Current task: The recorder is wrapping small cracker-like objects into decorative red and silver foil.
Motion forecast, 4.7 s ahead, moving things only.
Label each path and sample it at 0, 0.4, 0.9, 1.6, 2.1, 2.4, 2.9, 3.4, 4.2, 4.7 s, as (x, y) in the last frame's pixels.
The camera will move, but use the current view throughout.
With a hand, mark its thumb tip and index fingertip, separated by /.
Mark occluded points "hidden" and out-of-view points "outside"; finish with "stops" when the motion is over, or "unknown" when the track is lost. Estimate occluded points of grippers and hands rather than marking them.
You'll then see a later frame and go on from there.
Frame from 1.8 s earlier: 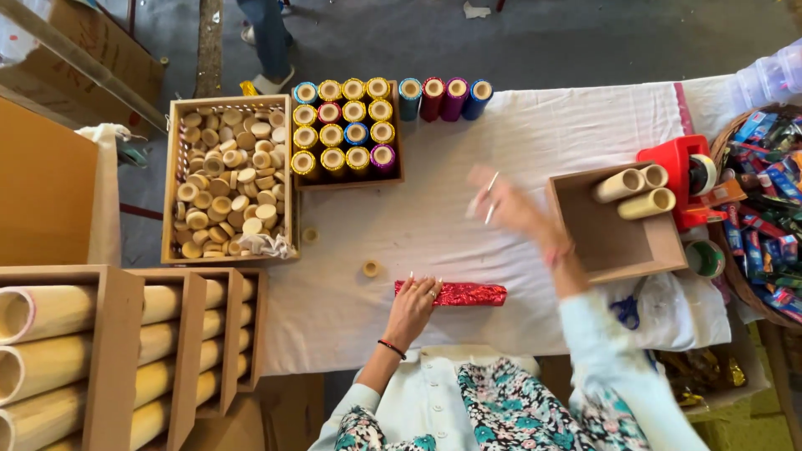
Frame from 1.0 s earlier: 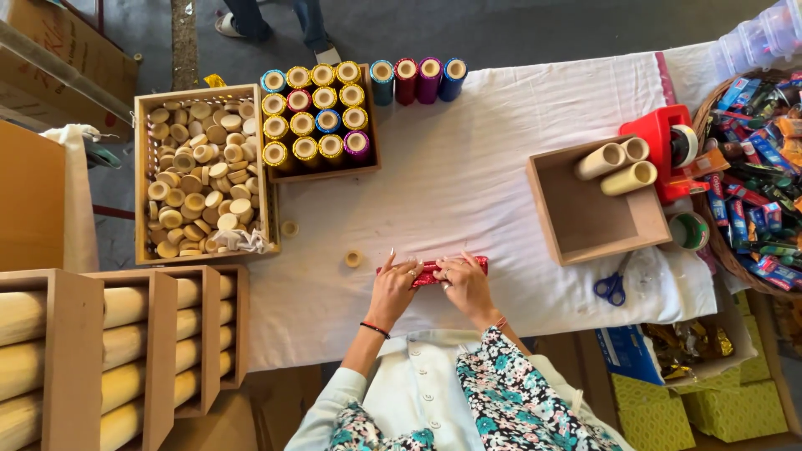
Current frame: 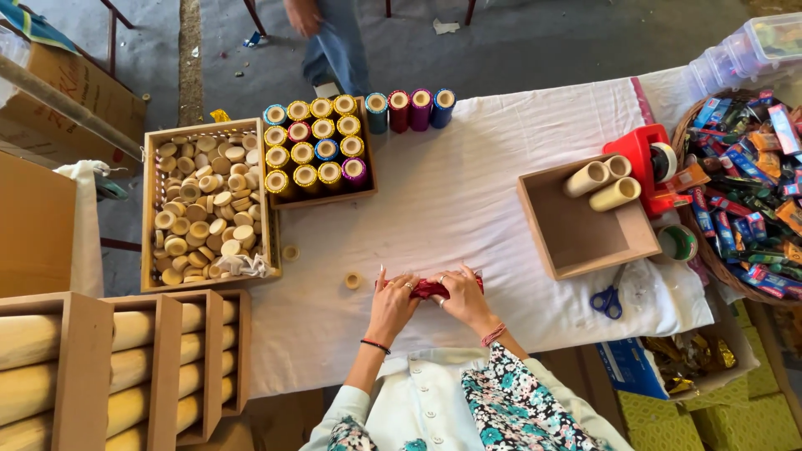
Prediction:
right hand: (432, 297)/(431, 281) (433, 289)/(432, 278) (429, 275)/(430, 273) (433, 307)/(427, 285) (434, 299)/(427, 284) (436, 297)/(429, 282) (434, 293)/(427, 274) (432, 289)/(426, 270) (427, 277)/(427, 262) (430, 264)/(430, 265)

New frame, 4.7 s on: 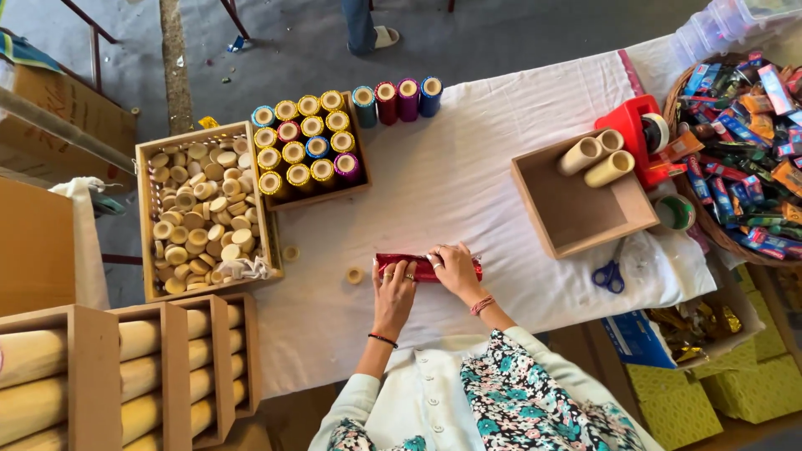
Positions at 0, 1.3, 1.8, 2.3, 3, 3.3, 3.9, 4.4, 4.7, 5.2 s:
red foil-wrapped tube: (427, 268) (430, 274) (439, 285) (460, 288) (496, 290) (499, 285) (498, 285) (487, 289) (505, 298) (549, 298)
white paper scrap: hidden hidden hidden (400, 239) (363, 256) (274, 241) (263, 251) hidden hidden hidden
left hand: (415, 282)/(412, 262) (418, 287)/(422, 265) (395, 288)/(384, 279) (367, 283)/(415, 260) (347, 268)/(343, 252) (273, 258)/(265, 247) (266, 254)/(262, 252) (427, 258)/(426, 253) (500, 296)/(500, 311) (547, 323)/(546, 311)
right hand: (430, 256)/(430, 256) (439, 292)/(430, 267) (443, 300)/(438, 273) (461, 304)/(462, 278) (500, 308)/(497, 279) (504, 302)/(501, 274) (503, 301)/(500, 273) (503, 305)/(494, 278) (526, 309)/(515, 285) (565, 300)/(559, 280)

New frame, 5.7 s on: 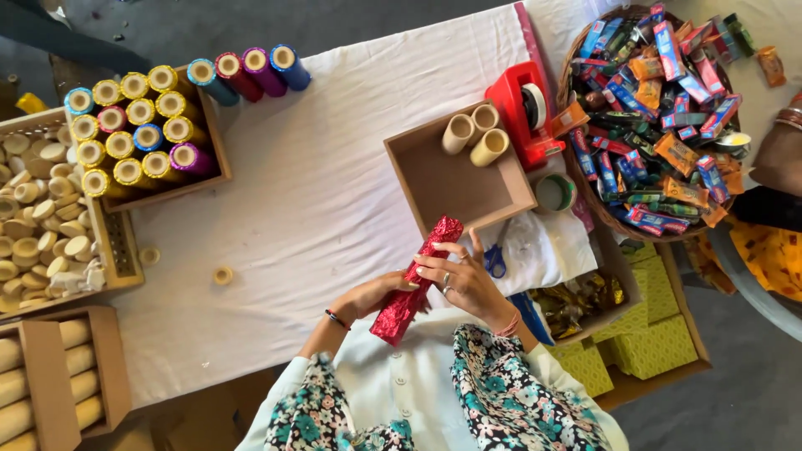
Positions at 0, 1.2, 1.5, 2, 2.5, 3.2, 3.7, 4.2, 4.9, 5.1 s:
red foil-wrapped tube: (417, 281) (399, 271) (397, 272) (397, 274) (399, 274) (395, 270) (398, 271) (398, 278) (384, 293) (363, 303)
piece of clear tape: hidden hidden (552, 143) (551, 151) (548, 155) (474, 214) (407, 267) (406, 276) hidden hidden
left hand: (411, 282)/(425, 290) (399, 275)/(406, 267) (397, 277)/(404, 269) (397, 279)/(404, 268) (398, 279)/(404, 269) (402, 280)/(394, 261) (408, 284)/(389, 258) (411, 292)/(386, 261) (395, 309)/(373, 277) (369, 314)/(361, 289)
right hand: (433, 277)/(419, 274) (551, 151)/(551, 149) (557, 142)/(560, 143) (558, 151)/(581, 147) (552, 159)/(576, 156) (437, 255)/(455, 247) (411, 267)/(430, 262) (411, 275)/(425, 269) (396, 290)/(408, 274) (375, 293)/(382, 283)

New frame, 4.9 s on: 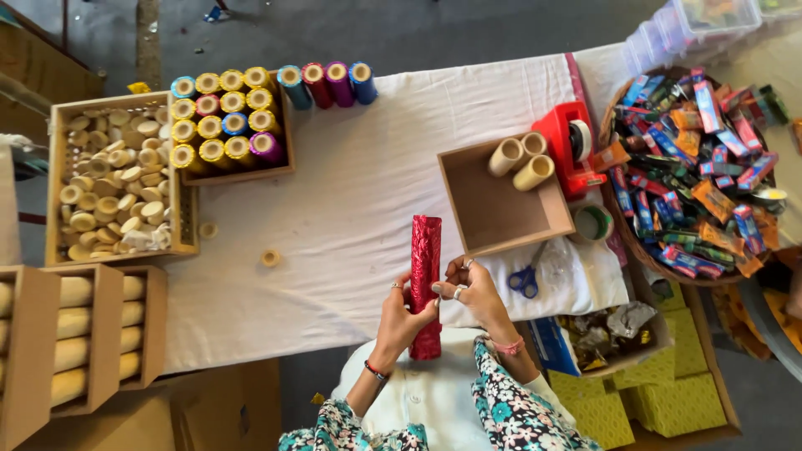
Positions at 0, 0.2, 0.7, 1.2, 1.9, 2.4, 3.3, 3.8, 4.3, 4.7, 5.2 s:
red foil-wrapped tube: (425, 287) (404, 294) (346, 300) (334, 287) (315, 295) (331, 293) (337, 286) (340, 281) (337, 277) (351, 277) (341, 278)
left hand: (435, 301)/(416, 270) (408, 305)/(402, 282) (352, 311)/(354, 289) (344, 326)/(333, 295) (312, 329)/(287, 285) (107, 439)/outside outside outside outside outside outside
right hand: (436, 285)/(448, 273) (417, 284)/(424, 277) (351, 294)/(352, 281) (332, 290)/(332, 277) (312, 312)/(312, 276) (323, 316)/(323, 284) (335, 306)/(334, 281) (337, 299)/(337, 277) (334, 292)/(334, 272) (347, 294)/(347, 275) (338, 294)/(339, 274)

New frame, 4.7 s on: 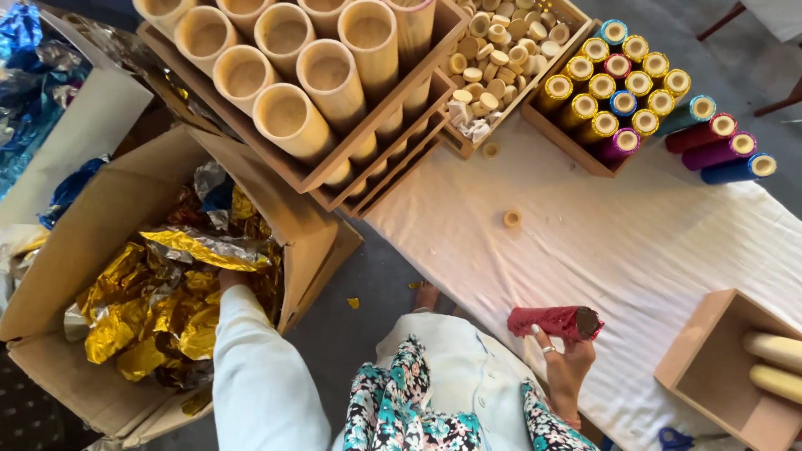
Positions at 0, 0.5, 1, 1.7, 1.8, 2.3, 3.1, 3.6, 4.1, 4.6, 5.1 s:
red foil-wrapped tube: (554, 323) (547, 316) (551, 317) (564, 329) (567, 332) (570, 330) (534, 346) (561, 314) (556, 316) (556, 311) (541, 311)
long gold and silver foil sheet: (207, 248) (205, 210) (185, 321) (185, 321) (185, 321) hidden hidden hidden hidden hidden hidden
left hand: (203, 237)/(171, 215) (202, 238)/(159, 220) (246, 204)/(234, 181) (223, 205)/(218, 190) (229, 203)/(224, 187) (527, 368)/(552, 311) (523, 353)/(534, 322) (526, 358)/(529, 314) (529, 333)/(540, 341) (507, 344)/(513, 349) (513, 347)/(521, 329)
right hand: (536, 331)/(552, 319) (530, 323)/(548, 312) (533, 324)/(550, 314) (545, 332)/(566, 322) (546, 334)/(566, 324) (550, 339)/(570, 324) (527, 361)/(545, 368) (567, 334)/(615, 320) (574, 322)/(582, 308) (578, 324)/(581, 310) (550, 328)/(585, 312)

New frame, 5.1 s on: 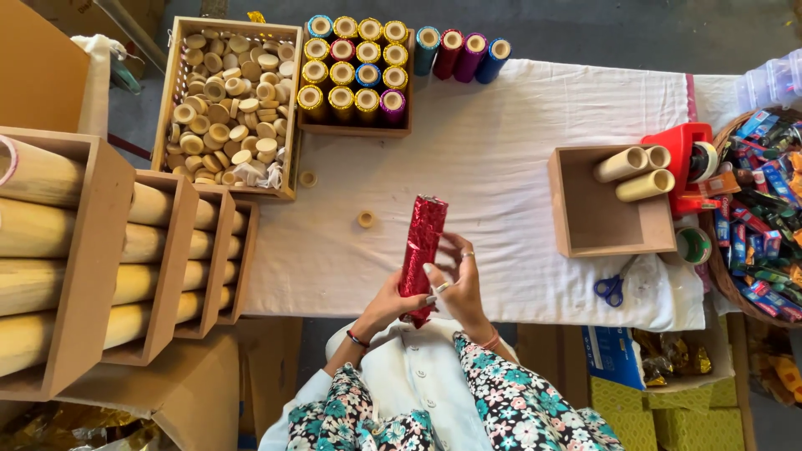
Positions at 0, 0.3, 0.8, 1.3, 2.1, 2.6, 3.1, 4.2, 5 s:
red foil-wrapped tube: (422, 257) (417, 262) (420, 271) (410, 276) (412, 284) (412, 290) (416, 292) (416, 301) (436, 264)
left hand: (427, 300)/(428, 279) (423, 297)/(417, 275) (427, 299)/(416, 277) (424, 295)/(408, 265) (428, 304)/(417, 273) (431, 308)/(420, 277) (428, 316)/(423, 281) (428, 317)/(429, 298) (424, 286)/(408, 247)
right hand: (429, 267)/(445, 233) (423, 273)/(424, 245) (414, 275)/(434, 248) (406, 283)/(418, 262) (404, 296)/(420, 271) (405, 296)/(420, 269) (406, 290)/(418, 268) (419, 290)/(429, 276) (454, 248)/(442, 250)

